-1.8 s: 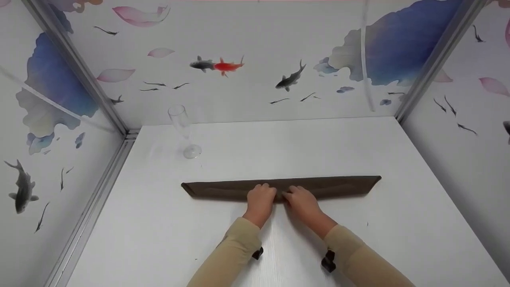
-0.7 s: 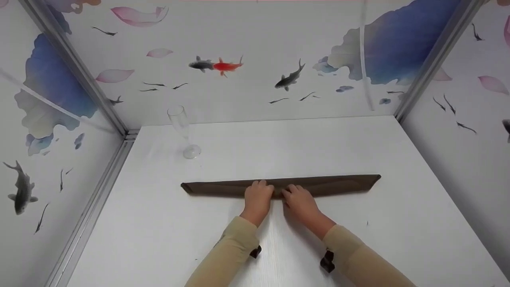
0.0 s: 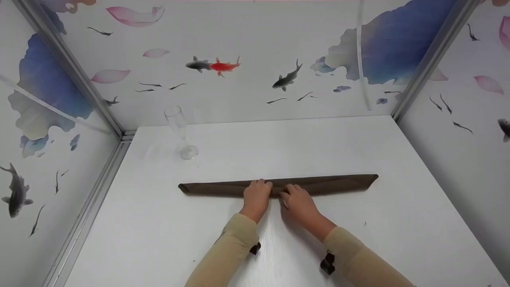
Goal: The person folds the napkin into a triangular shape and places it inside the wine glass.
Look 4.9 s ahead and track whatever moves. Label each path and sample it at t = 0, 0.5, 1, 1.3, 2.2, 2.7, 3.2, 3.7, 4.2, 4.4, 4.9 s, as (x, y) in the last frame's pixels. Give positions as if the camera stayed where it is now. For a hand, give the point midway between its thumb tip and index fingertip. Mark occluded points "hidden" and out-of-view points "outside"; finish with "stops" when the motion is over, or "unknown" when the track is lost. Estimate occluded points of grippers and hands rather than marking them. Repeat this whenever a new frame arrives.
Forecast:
brown cloth napkin: (277, 187) (276, 186) (276, 186) (275, 186) (277, 193) (278, 192) (277, 192) (277, 192) (277, 192) (277, 191) (269, 192)

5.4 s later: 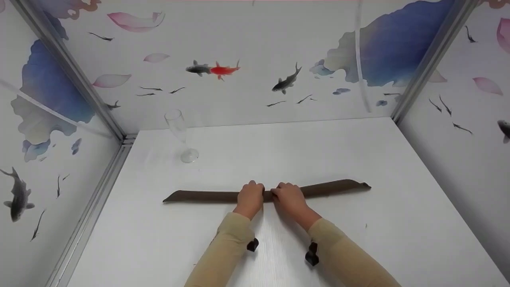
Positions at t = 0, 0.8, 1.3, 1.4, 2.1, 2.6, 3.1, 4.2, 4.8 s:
right hand: (278, 196) (284, 194) (291, 194) (292, 194) (297, 193) (302, 193) (306, 192) (321, 193) (329, 192)

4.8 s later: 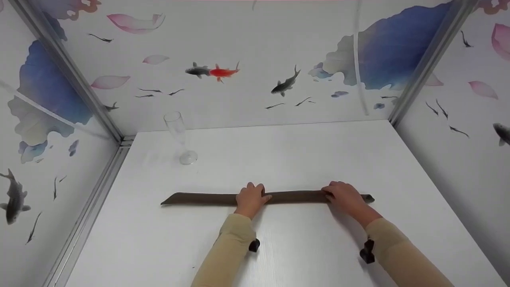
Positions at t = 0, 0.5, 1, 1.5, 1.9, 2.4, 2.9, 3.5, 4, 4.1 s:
right hand: (328, 194) (306, 197) (288, 206) (290, 209) (298, 208) (304, 207) (311, 207) (321, 207) stops

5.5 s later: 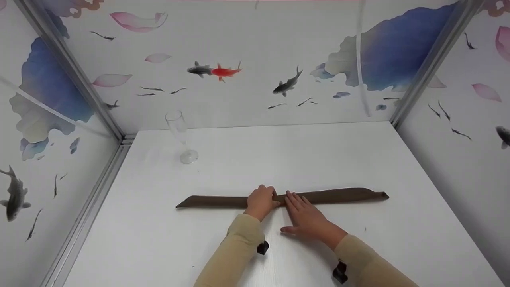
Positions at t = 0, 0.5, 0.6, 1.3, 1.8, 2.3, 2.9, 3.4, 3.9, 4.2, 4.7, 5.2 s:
left hand: (281, 200) (270, 201) (268, 201) (270, 206) (268, 211) (263, 213) (255, 214) (248, 213) unknown

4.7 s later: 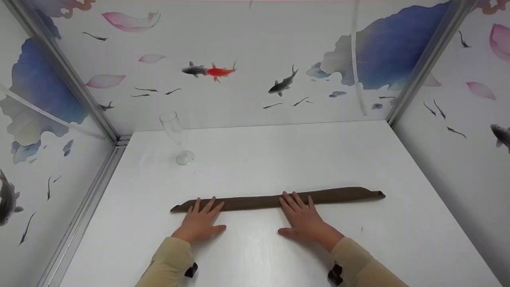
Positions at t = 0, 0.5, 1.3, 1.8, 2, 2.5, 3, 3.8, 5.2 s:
brown cloth napkin: (277, 201) (277, 201) (276, 201) (276, 201) (276, 201) (278, 201) (277, 201) (278, 201) (279, 169)
left hand: (228, 215) (220, 215) (247, 211) (270, 209) (274, 206) (277, 199) (277, 197) (277, 199) (281, 169)

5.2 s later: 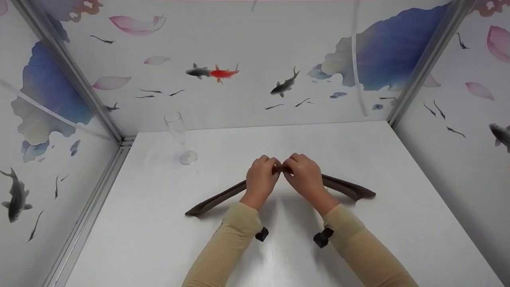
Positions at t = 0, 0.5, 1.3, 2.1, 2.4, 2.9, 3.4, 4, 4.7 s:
brown cloth napkin: (281, 168) (291, 152) (282, 157) (292, 162) (289, 162) (289, 164) (285, 161) (288, 163) (287, 165)
left hand: (283, 169) (290, 156) (294, 144) (301, 139) (302, 136) (300, 135) (299, 135) (295, 129) (294, 131)
right hand: (289, 168) (297, 153) (302, 141) (309, 137) (307, 138) (292, 147) (291, 147) (287, 156) (286, 155)

